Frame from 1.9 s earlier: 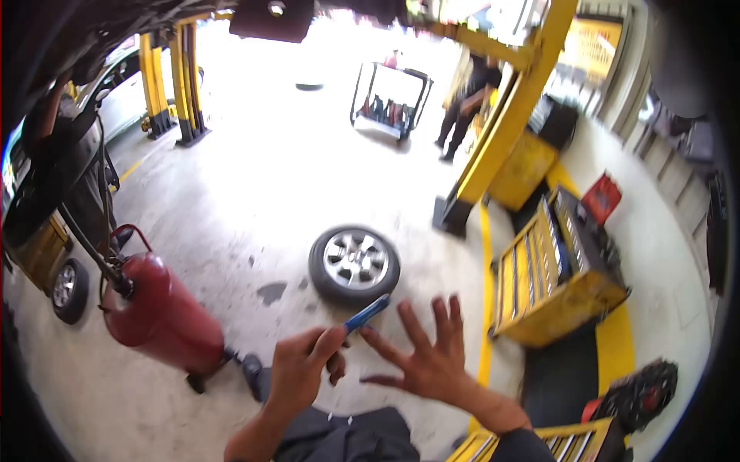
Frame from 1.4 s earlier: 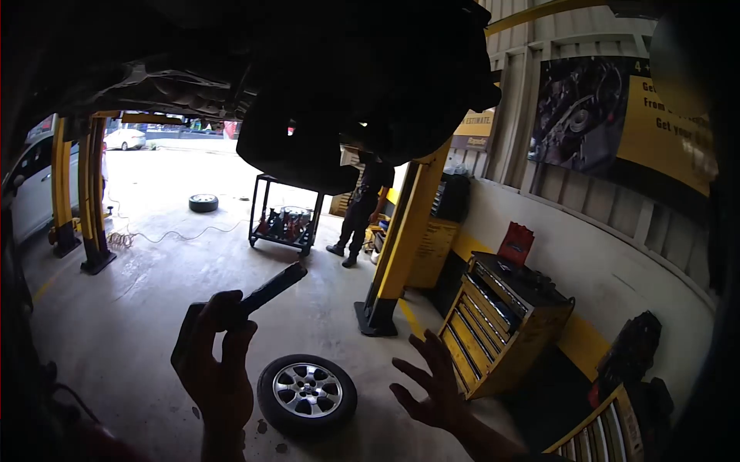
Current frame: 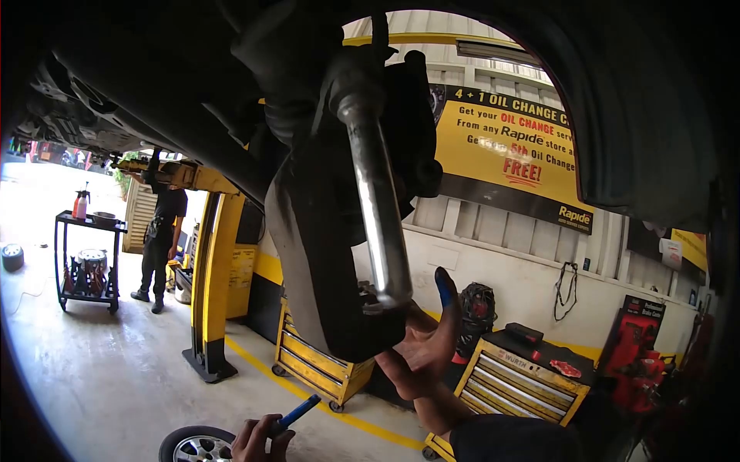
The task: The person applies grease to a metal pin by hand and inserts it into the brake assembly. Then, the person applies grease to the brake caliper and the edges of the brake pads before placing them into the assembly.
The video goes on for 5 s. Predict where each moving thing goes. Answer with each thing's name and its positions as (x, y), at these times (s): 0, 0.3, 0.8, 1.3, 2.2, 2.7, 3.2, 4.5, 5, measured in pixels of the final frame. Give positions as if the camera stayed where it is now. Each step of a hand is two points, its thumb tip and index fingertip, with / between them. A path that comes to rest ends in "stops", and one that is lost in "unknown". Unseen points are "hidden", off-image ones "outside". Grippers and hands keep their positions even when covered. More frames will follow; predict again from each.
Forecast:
metal slide pin with blue grease: (295, 415) (303, 413) (181, 393) (417, 145) hidden hidden hidden hidden hidden
dark metal brake caliper: (333, 248) (333, 245) (357, 253) stops
left hand: (285, 431)/(277, 417) (292, 429)/(282, 412) (152, 447)/(122, 416) (423, 137)/(399, 104) (390, 122)/(376, 89) (389, 150)/(355, 86) (397, 183)/(414, 117) (396, 181)/(400, 158) (391, 183)/(409, 144)
right hand: (374, 355)/(434, 275) (381, 355)/(433, 274) (373, 359)/(422, 272) (378, 400)/(381, 363) (396, 388)/(390, 367) (410, 364)/(398, 342) (465, 157)/(475, 130) (413, 212)/(409, 198) (405, 227)/(406, 216)

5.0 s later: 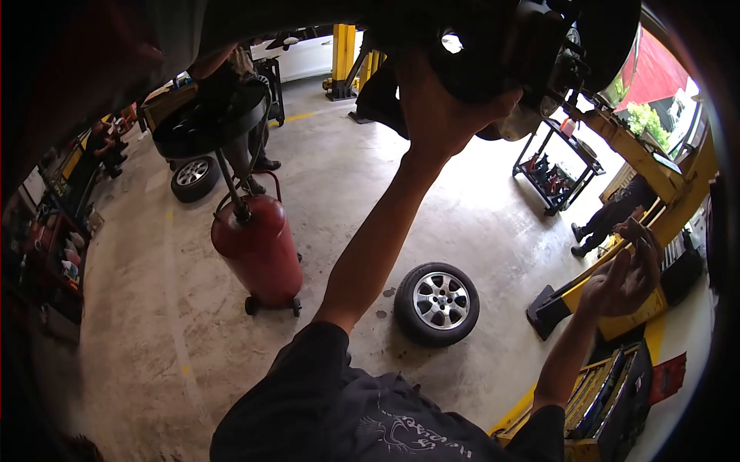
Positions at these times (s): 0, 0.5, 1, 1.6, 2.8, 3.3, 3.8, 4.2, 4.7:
left hand: (509, 95)/(471, 51) (420, 54)/(432, 51) (422, 52)/(430, 49) (425, 55)/(435, 42) (259, 120)/(273, 118) (346, 287)/(364, 282) unknown
right hand: (629, 253)/(640, 237) (639, 295)/(648, 285) (605, 263)/(615, 255) (561, 261)/(571, 251) (341, 71)/(361, 72) (319, 322)/(356, 304) unknown

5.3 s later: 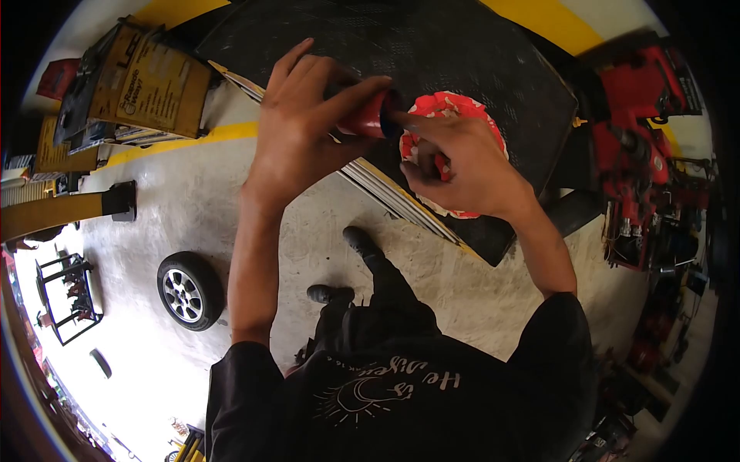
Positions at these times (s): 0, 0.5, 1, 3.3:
small red grease cup: (368, 114) (384, 106) hidden hidden
left hand: (354, 133)/(386, 82) (389, 129)/(346, 75) (211, 346)/(207, 343) unknown
right hand: (414, 170)/(395, 123) (409, 172)/(352, 130) outside/(163, 452) unknown

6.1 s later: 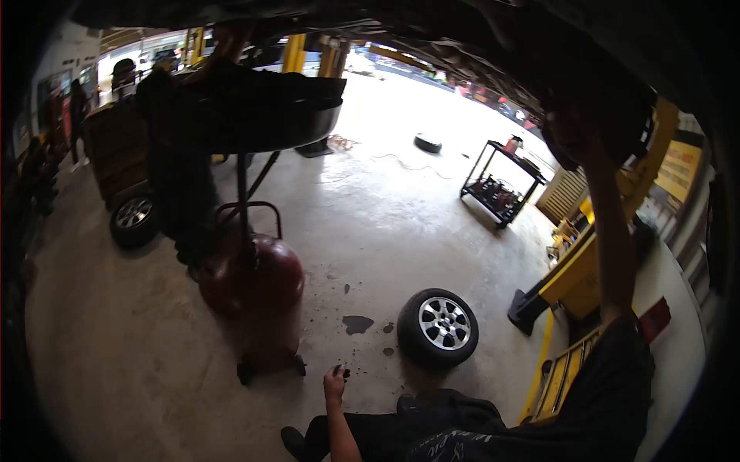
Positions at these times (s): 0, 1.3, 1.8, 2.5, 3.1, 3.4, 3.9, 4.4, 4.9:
left hand: (342, 366)/(344, 366) (351, 363)/(354, 365) (351, 366)/(353, 367) (337, 369)/(343, 372) (334, 366)/(342, 368) (325, 360)/(333, 360) (362, 346)/(362, 350) outside unknown
right hand: (566, 100)/(563, 117) (569, 102)/(568, 82) (561, 106)/(563, 92) (551, 106)/(556, 90) (557, 117)/(561, 96) (561, 98)/(566, 82) (578, 278)/(575, 260) unknown

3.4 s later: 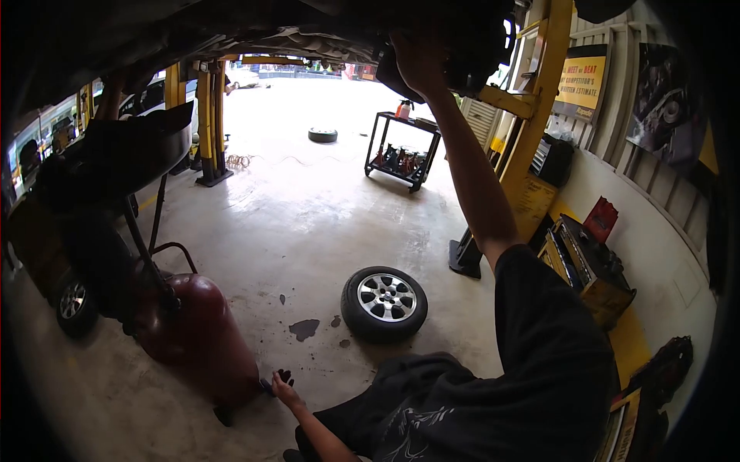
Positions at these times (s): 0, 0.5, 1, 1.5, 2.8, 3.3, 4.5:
left hand: (272, 373)/(281, 370) (294, 347)/(298, 351) (544, 449)/(544, 442) unknown
right hand: (394, 38)/(395, 20) (446, 201)/(442, 185) unknown

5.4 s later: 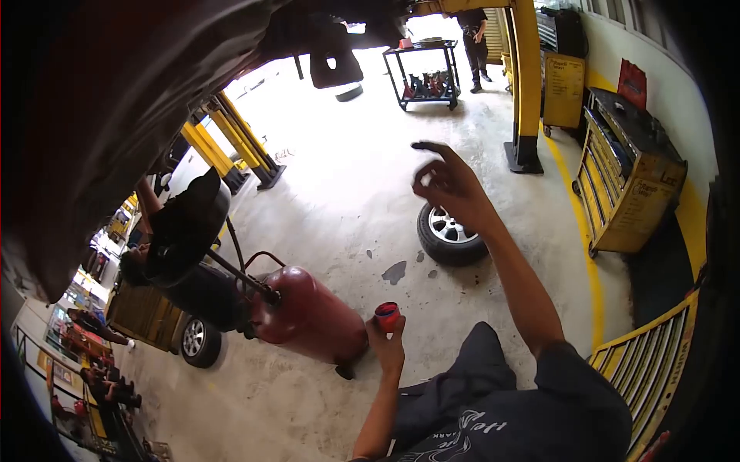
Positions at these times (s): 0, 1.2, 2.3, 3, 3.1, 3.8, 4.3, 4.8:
small red grease cup: (388, 318) (398, 226) (405, 232) (406, 234) (406, 234) (404, 235) (370, 218) (348, 199)
left hand: (405, 319)/(388, 315) (410, 223)/(394, 226) (416, 229)/(400, 232) (417, 232)/(401, 234) (418, 232)/(402, 233) (416, 233)/(400, 235) (368, 207)/(351, 211) (352, 205)/(337, 183)
right hand: (417, 191)/(416, 149) (368, 99)/(348, 77) (355, 109)/(334, 77) (333, 105)/(324, 83) (335, 105)/(324, 83) (336, 106)/(330, 81) (377, 132)/(362, 107) (383, 209)/(363, 190)

